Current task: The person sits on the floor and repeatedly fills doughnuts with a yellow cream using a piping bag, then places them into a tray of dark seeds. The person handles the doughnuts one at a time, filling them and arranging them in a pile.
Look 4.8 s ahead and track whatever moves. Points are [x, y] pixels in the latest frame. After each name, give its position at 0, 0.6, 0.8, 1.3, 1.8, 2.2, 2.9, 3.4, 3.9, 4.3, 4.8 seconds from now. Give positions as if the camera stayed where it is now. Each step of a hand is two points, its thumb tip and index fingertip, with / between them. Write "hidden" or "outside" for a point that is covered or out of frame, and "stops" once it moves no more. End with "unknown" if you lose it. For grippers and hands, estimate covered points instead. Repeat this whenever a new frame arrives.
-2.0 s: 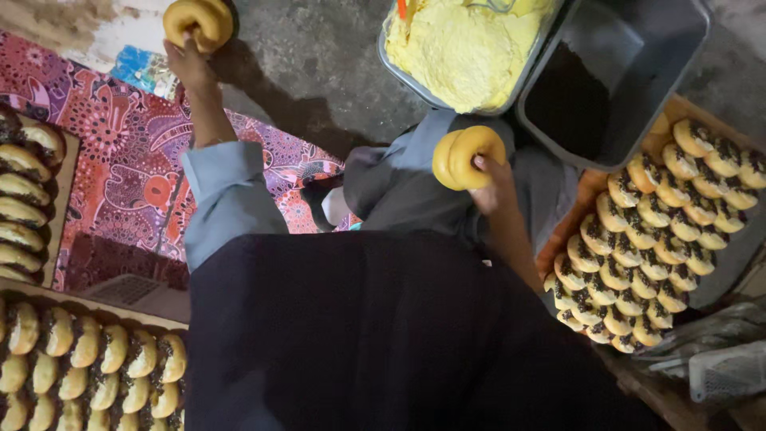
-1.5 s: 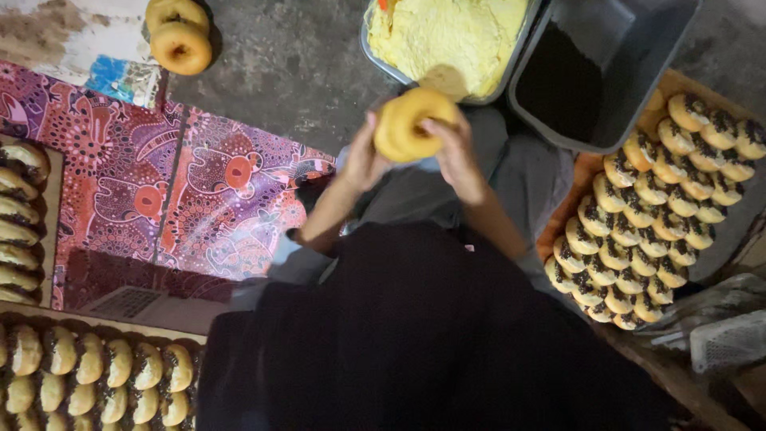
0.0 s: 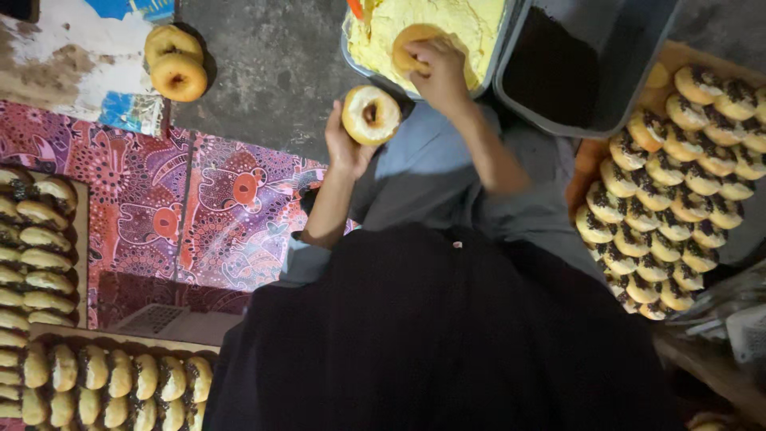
golden ring doughnut: [419, 50] [418, 125] [402, 118] [390, 43] [460, 95] [520, 89] [643, 166] [647, 136] [661, 128] stops
golden ring doughnut: [371, 115] [403, 133] [383, 124] [350, 129] [448, 123] [490, 140] [510, 151] [530, 153] [565, 154] [560, 93] [645, 128]
left hand: [336, 106]/[368, 97] [378, 108]/[399, 98] [358, 106]/[382, 92] [304, 110]/[338, 105] [398, 104]/[428, 98] [433, 129]/[460, 130] [443, 136]/[470, 142] [456, 140]/[484, 147] [497, 132]/[517, 158] [508, 121]/[523, 150] [489, 134]/[507, 152]
right hand: [397, 83]/[396, 55] [415, 139]/[427, 110] [405, 133]/[418, 97] [375, 82]/[377, 48] [439, 134]/[450, 93] [524, 93]/[529, 71] [643, 181]/[656, 172] [679, 140]/[692, 138] [540, 165]/[544, 150] [523, 113]/[523, 96] [618, 156]/[612, 135]

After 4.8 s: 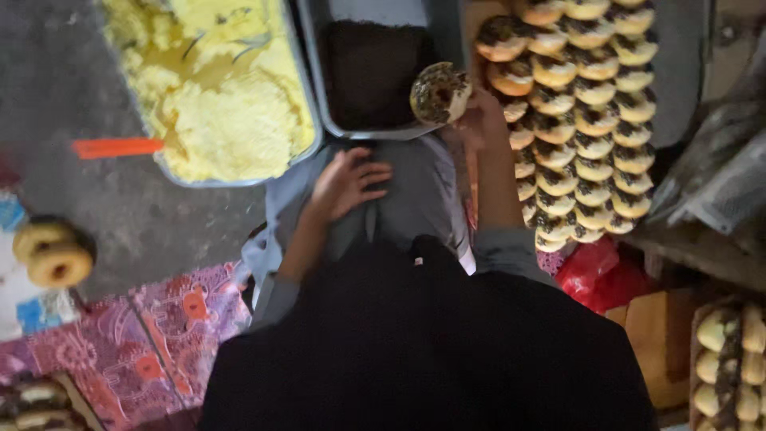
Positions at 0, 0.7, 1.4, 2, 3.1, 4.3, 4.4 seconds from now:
golden ring doughnut: [439, 93] [550, 0] hidden hidden [571, 40] stops
golden ring doughnut: [59, 267] [59, 267] [59, 267] [39, 252] [378, 186] [281, 136] [287, 129]
golden ring doughnut: [43, 239] [43, 239] [43, 239] [21, 237] [323, 210] [284, 195] [283, 192]
left hand: [336, 152]/[368, 154] [132, 321]/[165, 302] [107, 309]/[113, 303] [41, 231]/[10, 259] [314, 219]/[303, 207] [245, 211]/[264, 183] [248, 213]/[265, 187]
right hand: [470, 96]/[454, 78] outside [453, 131]/[456, 126] [425, 153]/[427, 141] [371, 197]/[383, 181] [285, 165]/[264, 152] [283, 156]/[265, 142]

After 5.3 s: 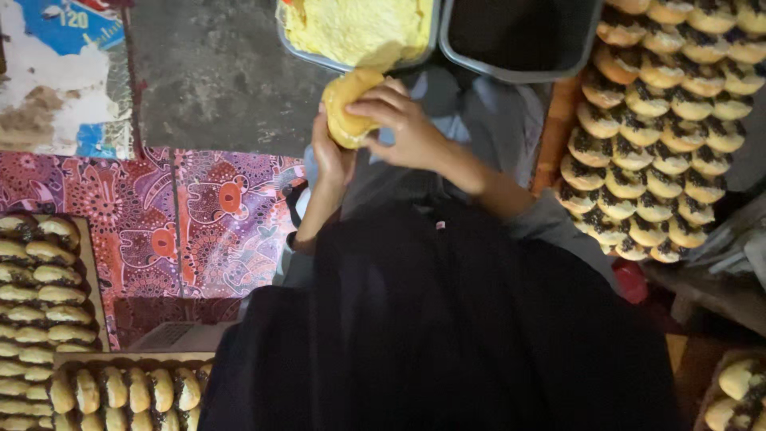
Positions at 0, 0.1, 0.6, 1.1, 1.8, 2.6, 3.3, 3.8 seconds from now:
golden ring doughnut: [358, 101] [374, 103] [403, 91] [446, 70] [501, 54] [668, 106] [652, 33] [652, 33]
golden ring doughnut: [340, 120] [346, 112] [368, 112] [401, 114] [428, 129] [429, 126] [441, 134] [503, 108]
left hand: [320, 110]/[344, 96] [334, 112]/[348, 94] [338, 100]/[368, 85] [375, 101]/[400, 96] [398, 116]/[424, 110] [398, 112]/[422, 109] [408, 119]/[436, 122] [470, 95]/[491, 118]
right hand: [374, 131]/[369, 103] [374, 136]/[379, 100] [400, 125]/[399, 100] [418, 103]/[426, 74] [503, 56]/[503, 39] [675, 127]/[689, 108] unknown

